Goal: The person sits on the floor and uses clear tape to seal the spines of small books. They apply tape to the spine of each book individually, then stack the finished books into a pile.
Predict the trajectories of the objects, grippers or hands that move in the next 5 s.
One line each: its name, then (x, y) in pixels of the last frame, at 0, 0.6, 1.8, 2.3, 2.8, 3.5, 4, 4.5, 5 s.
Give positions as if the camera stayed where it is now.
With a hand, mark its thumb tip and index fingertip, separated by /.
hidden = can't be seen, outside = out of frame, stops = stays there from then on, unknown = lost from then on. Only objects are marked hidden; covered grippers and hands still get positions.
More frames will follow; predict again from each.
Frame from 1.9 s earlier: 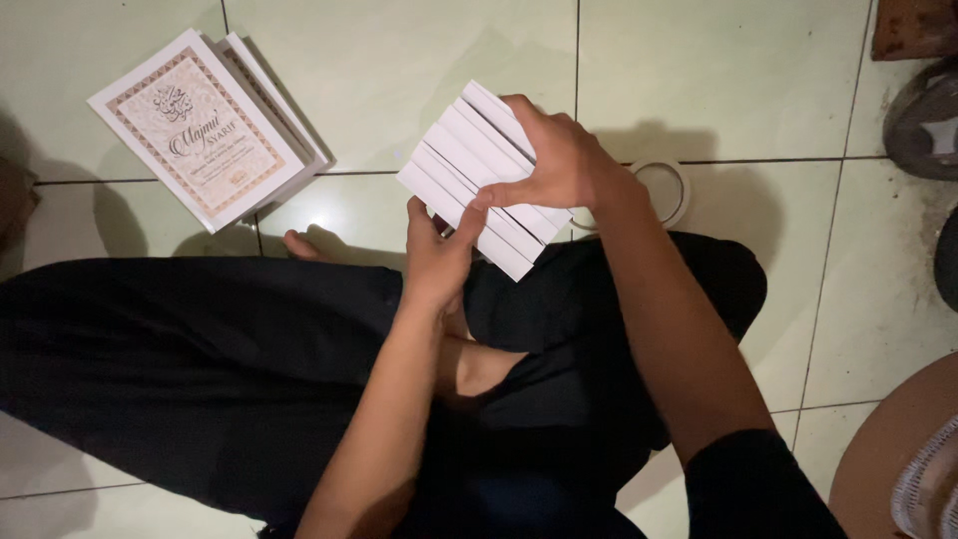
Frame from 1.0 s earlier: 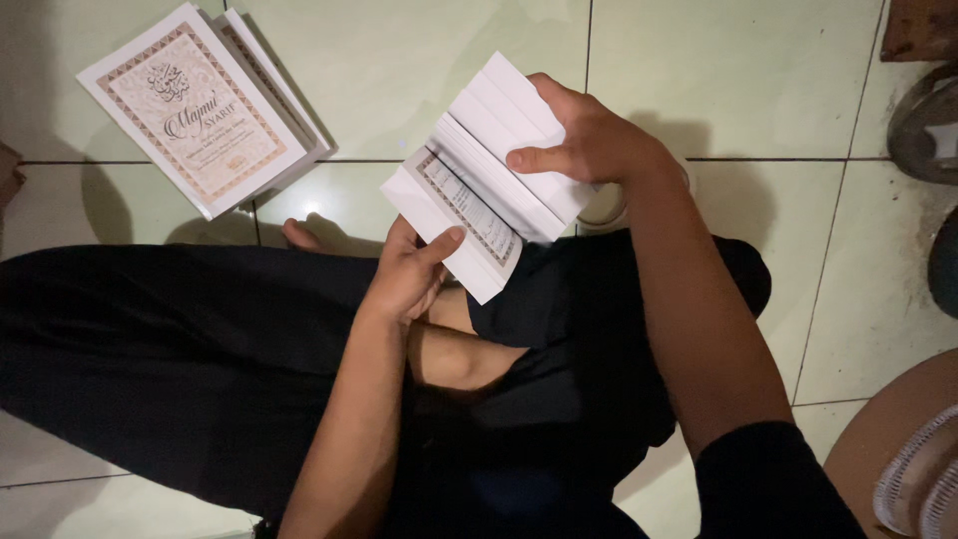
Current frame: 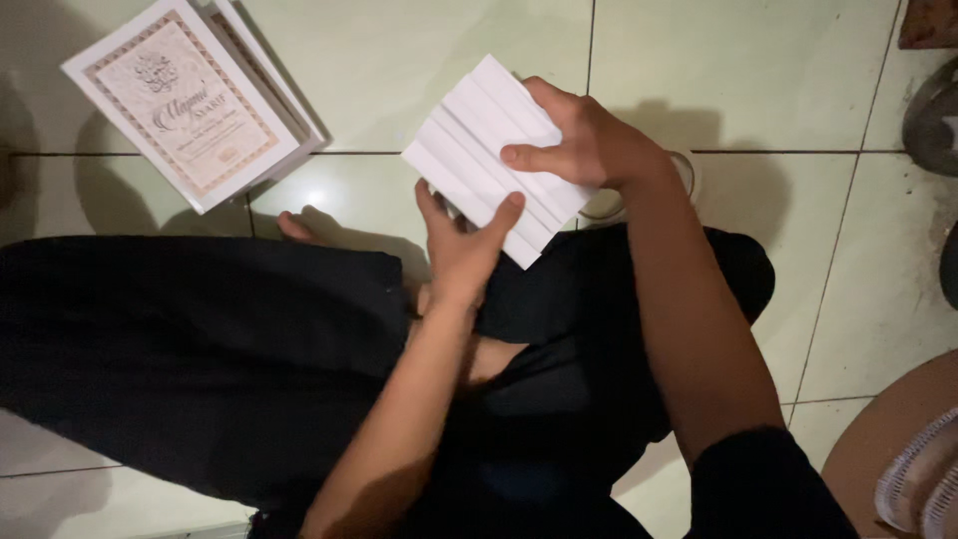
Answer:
thick stack of small white books: (497, 160) (493, 166) (501, 172) (509, 165) (508, 174) (501, 171) (500, 154) (494, 153) (527, 176)
left hand: (514, 204)/(431, 184) (525, 193)/(432, 176) (506, 196)/(429, 166) (518, 200)/(427, 164) (522, 218)/(429, 158) (465, 209)/(440, 189) (478, 207)/(445, 196) (486, 196)/(447, 193) (470, 223)/(498, 143)
right hand: (509, 164)/(508, 125) (552, 171)/(534, 145) (488, 217)/(530, 134) (516, 203)/(542, 152) (511, 201)/(547, 148) (496, 208)/(553, 156) (468, 201)/(577, 78) (477, 197)/(580, 67) (529, 256)/(686, 102)

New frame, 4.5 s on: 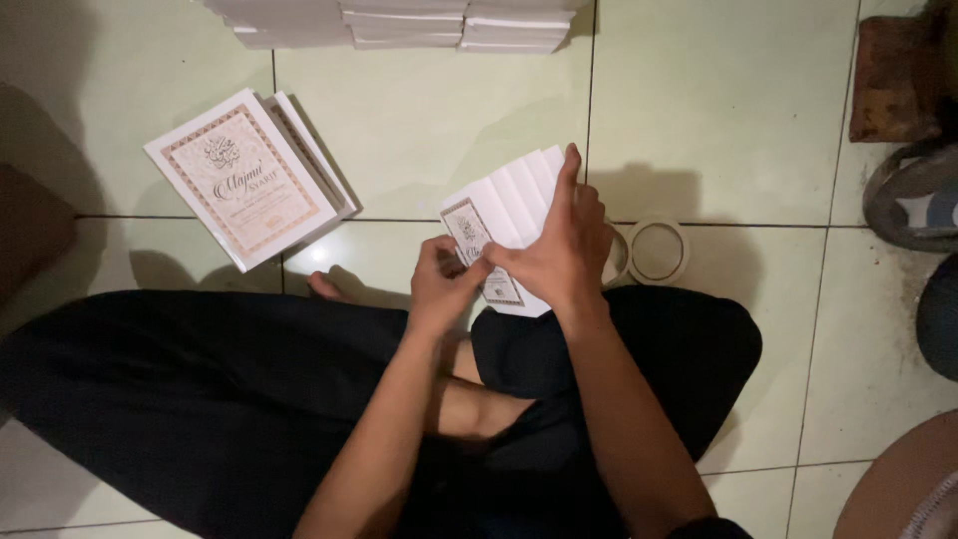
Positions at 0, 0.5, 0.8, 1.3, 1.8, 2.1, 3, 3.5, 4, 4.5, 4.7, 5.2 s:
thick stack of small white books: (506, 222) (536, 243) (542, 166) (506, 188) (507, 200) (506, 199) (693, 22) outside (645, 5) outside outside outside
left hand: (497, 258)/(459, 255) (483, 283)/(510, 214) (493, 245)/(496, 111) (468, 257)/(437, 127) (471, 270)/(450, 133) (472, 264)/(449, 134) (698, 58)/(597, 48) (522, 257)/(485, 187) (526, 255)/(488, 188) (526, 245)/(491, 180) (504, 262)/(500, 216) (254, 174)/(224, 200)
right hand: (491, 260)/(581, 155) (539, 314)/(671, 187) (539, 262)/(626, 137) (508, 246)/(566, 159) (545, 183)/(501, 198) (544, 177)/(505, 184) (702, 93)/(697, 77) outside outside outside outside (235, 197)/(328, 158)

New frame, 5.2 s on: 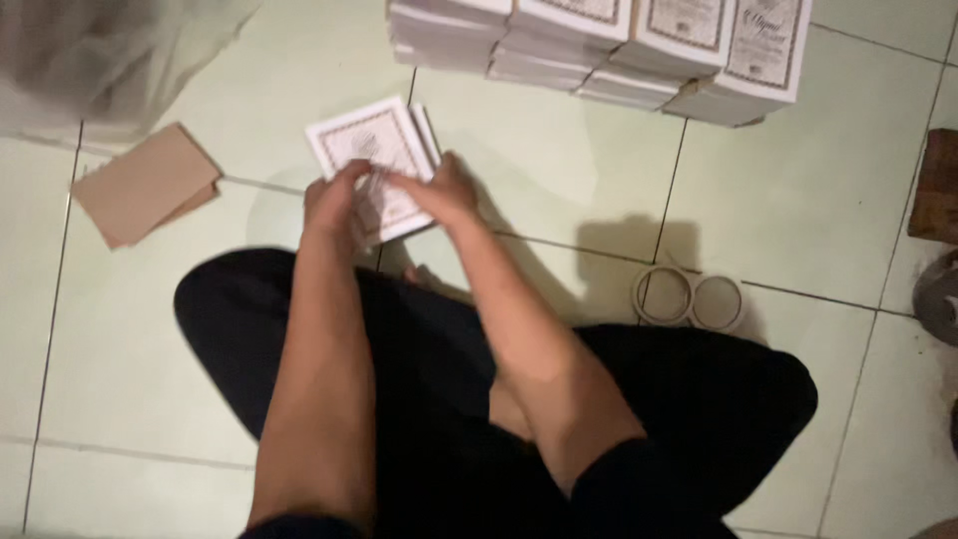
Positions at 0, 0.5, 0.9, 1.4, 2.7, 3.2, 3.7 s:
short stack of small white books: (374, 169) (500, 199) (545, 233) (569, 242) (657, 246) (882, 75) (793, 46)
left hand: (387, 166)/(343, 183) (492, 217)/(482, 212) (488, 216)/(443, 182) (552, 293)/(541, 212) (638, 271)/(609, 233) (628, 277)/(608, 226) (634, 266)/(612, 216)
right hand: (376, 182)/(445, 164) (498, 222)/(551, 197) (555, 279)/(577, 224) (566, 297)/(604, 254) (661, 289)/(679, 248) (914, 113)/(881, 106) (840, 34)/(852, 48)

